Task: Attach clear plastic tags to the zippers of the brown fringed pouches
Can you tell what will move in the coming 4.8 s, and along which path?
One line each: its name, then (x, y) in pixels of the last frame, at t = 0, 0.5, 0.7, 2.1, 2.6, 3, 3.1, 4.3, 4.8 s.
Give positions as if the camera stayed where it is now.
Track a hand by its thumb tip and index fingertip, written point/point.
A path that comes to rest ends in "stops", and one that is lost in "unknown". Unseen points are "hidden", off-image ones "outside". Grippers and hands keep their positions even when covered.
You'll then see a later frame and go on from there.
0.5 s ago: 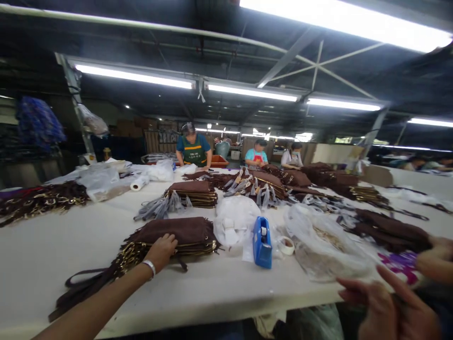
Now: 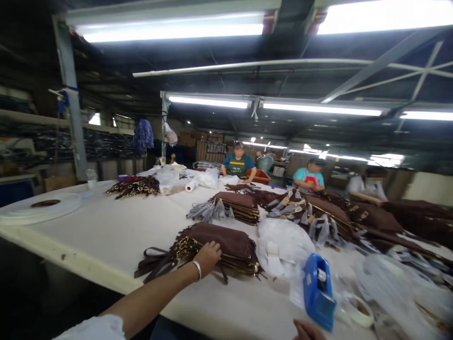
brown fringed pouch: (220, 239) (221, 241) (220, 241) (208, 239) (212, 245) stops
small clear plastic sleeve: hidden hidden hidden hidden hidden hidden hidden (293, 296) (304, 301)
left hand: (218, 257)/(220, 258) (187, 241)/(192, 238) (187, 240)/(192, 236) unknown

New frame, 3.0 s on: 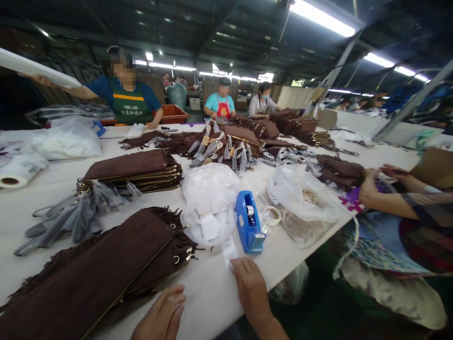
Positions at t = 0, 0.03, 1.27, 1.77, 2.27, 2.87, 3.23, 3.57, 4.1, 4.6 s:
brown fringed pouch: (99, 271) (99, 271) (99, 271) (99, 271) (99, 271) (99, 271) (99, 271) (99, 271) (126, 258) (121, 262)
small clear plastic sleeve: hidden hidden (231, 260) (240, 254) (247, 259) (237, 266) (206, 294) outside outside outside
right hand: (238, 271)/(231, 265) (238, 270)/(231, 264) (243, 261)/(237, 249) (250, 257)/(247, 256) (258, 256)/(256, 261) (247, 260)/(247, 269) (215, 274)/(216, 279) (151, 335)/outside outside outside

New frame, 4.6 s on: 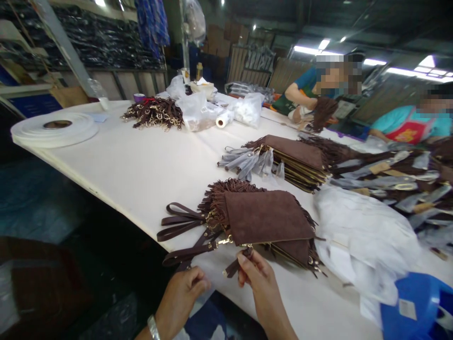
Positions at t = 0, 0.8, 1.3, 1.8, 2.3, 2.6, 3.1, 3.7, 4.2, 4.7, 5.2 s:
small clear plastic sleeve: (200, 300) (214, 306) (217, 302) (217, 302) (217, 302) (224, 299) (235, 290) (245, 274) (249, 262) (254, 262) (253, 260)
left hand: (208, 282)/(202, 292) (225, 287)/(219, 296) (228, 286)/(220, 295) unknown
right hand: (242, 255)/(239, 263) (244, 257)/(239, 257) (247, 256)/(244, 257) (247, 254)/(245, 255) (246, 255)/(243, 257) (246, 258)/(243, 258) (257, 268)/(250, 263) (257, 262)/(254, 272) (260, 253)/(257, 262) (261, 249)/(258, 258) (262, 250)/(258, 257)

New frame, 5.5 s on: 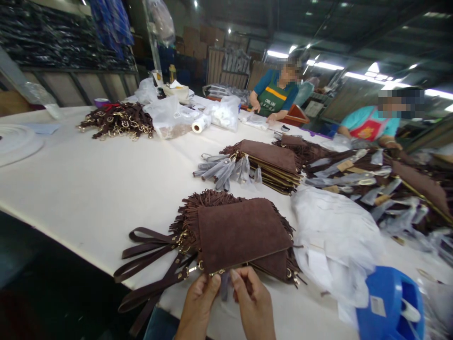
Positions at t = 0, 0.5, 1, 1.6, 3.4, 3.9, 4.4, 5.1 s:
brown fringed pouch: (242, 233) (242, 233) (241, 232) (241, 234) hidden hidden (240, 236) (239, 243)
small clear plastic sleeve: (225, 291) (224, 289) (221, 294) (216, 296) hidden hidden (222, 306) (209, 332)
piece of clear tape: hidden hidden hidden hidden outside outside outside (213, 294)
right hand: (235, 273)/(233, 284) (234, 276)/(232, 280) (229, 292)/(221, 279) (221, 281)/(226, 284) outside outside outside (228, 299)/(216, 297)

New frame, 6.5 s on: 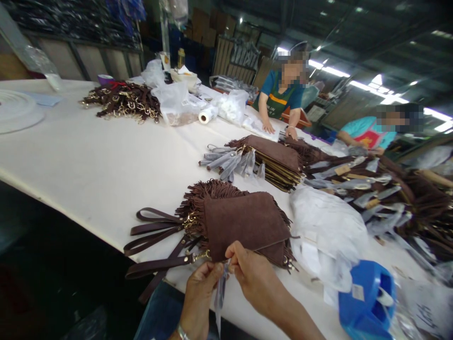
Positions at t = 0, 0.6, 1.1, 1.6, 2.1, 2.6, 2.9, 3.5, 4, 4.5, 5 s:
small clear plastic sleeve: (221, 288) (221, 285) (234, 284) (228, 286) (227, 282) (228, 275) (228, 275) (228, 288) (233, 290) (231, 289) (231, 284)
left hand: (224, 265)/(223, 274) (224, 263)/(224, 268) (229, 266)/(228, 260) (228, 267)/(227, 267) (226, 268)/(225, 269) (223, 269)/(224, 270) (224, 271)/(225, 267) (224, 268)/(221, 277) (227, 268)/(231, 270) (226, 267)/(232, 265) (230, 268)/(232, 266)
right hand: (238, 265)/(229, 260) (239, 264)/(234, 262) (245, 273)/(241, 267) (234, 278)/(230, 270) (225, 284)/(228, 268) (231, 281)/(229, 268) (230, 279)/(229, 268) (228, 274)/(232, 272) (230, 277)/(228, 285) (232, 273)/(237, 280) (232, 275)/(235, 281)

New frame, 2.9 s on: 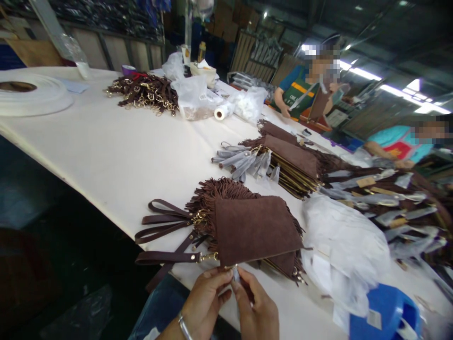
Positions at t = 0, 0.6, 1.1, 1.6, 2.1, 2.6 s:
small clear plastic sleeve: (236, 280) (235, 293) (241, 296) (238, 295) (238, 289) (247, 292)
left hand: (232, 274)/(232, 271) (232, 272)/(228, 281) (235, 272)/(239, 275) (234, 270)/(240, 269) (239, 273)/(240, 271) (247, 272)/(245, 268)
right hand: (238, 284)/(236, 272) (237, 279)/(240, 276) (239, 282)/(234, 289) (241, 279)/(244, 285) (240, 280)/(243, 287) (266, 276)/(261, 268)

